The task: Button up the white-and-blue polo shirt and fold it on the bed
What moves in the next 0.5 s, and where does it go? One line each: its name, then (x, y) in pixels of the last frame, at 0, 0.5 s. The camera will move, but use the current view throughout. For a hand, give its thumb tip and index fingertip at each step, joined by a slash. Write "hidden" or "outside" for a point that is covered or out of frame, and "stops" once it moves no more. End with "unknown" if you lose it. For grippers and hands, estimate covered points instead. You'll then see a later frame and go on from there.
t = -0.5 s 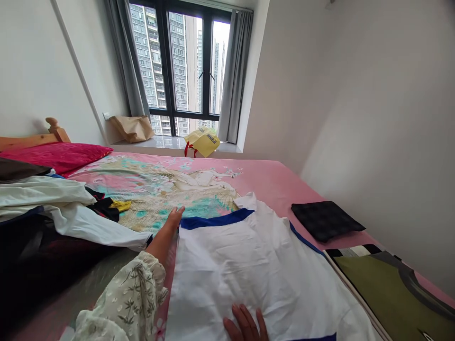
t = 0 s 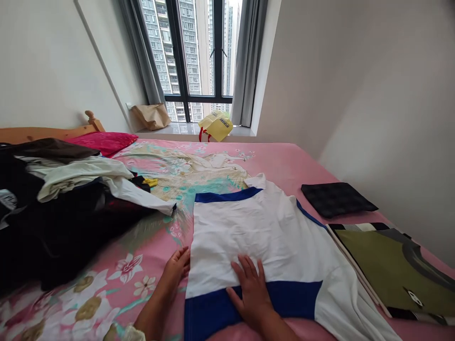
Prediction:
white-and-blue polo shirt: (255, 246) (263, 250)
left hand: (191, 247)/(191, 247) (206, 322)/(199, 319)
right hand: (231, 289)/(232, 264) (258, 338)/(254, 319)

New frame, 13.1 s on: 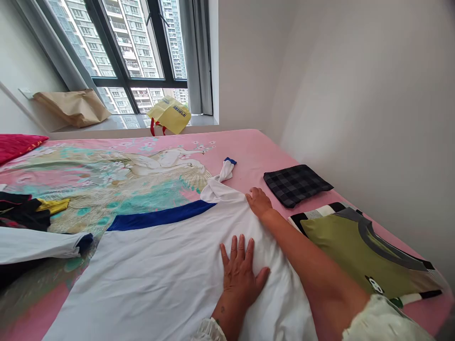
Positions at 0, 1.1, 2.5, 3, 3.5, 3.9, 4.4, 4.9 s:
white-and-blue polo shirt: (196, 275) (187, 270) (189, 288) (189, 310) (187, 299) (191, 305) (181, 321) (181, 306)
right hand: (246, 197)/(247, 196) (246, 246)/(243, 233) (261, 263)/(266, 242) (316, 334)/(314, 302) outside/(286, 306) outside/(284, 307) outside/(199, 327) (312, 325)/(317, 294)

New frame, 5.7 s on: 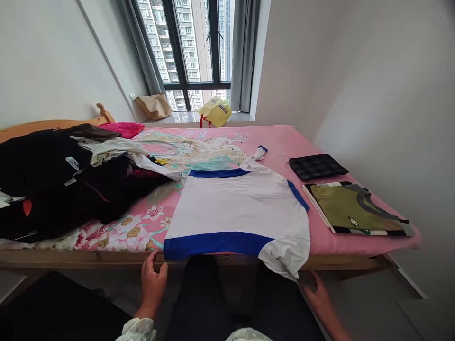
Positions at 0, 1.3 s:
left hand: (166, 258)/(160, 249) (266, 286)/(263, 273)
right hand: (303, 280)/(307, 266) (308, 253)/(298, 259)

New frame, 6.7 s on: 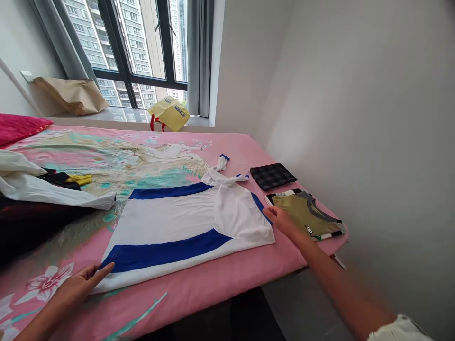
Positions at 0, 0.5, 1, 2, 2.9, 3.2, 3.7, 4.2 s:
white-and-blue polo shirt: (196, 218) (199, 218) (203, 222) (200, 216) (213, 212) (210, 214) (206, 215) (201, 218)
right hand: (264, 208)/(266, 212) (271, 238)/(269, 237) (269, 239)/(270, 242) (269, 233)/(269, 239) (273, 235)/(269, 231) (273, 232)/(270, 230) (268, 237)/(265, 231) (242, 248)/(243, 234)

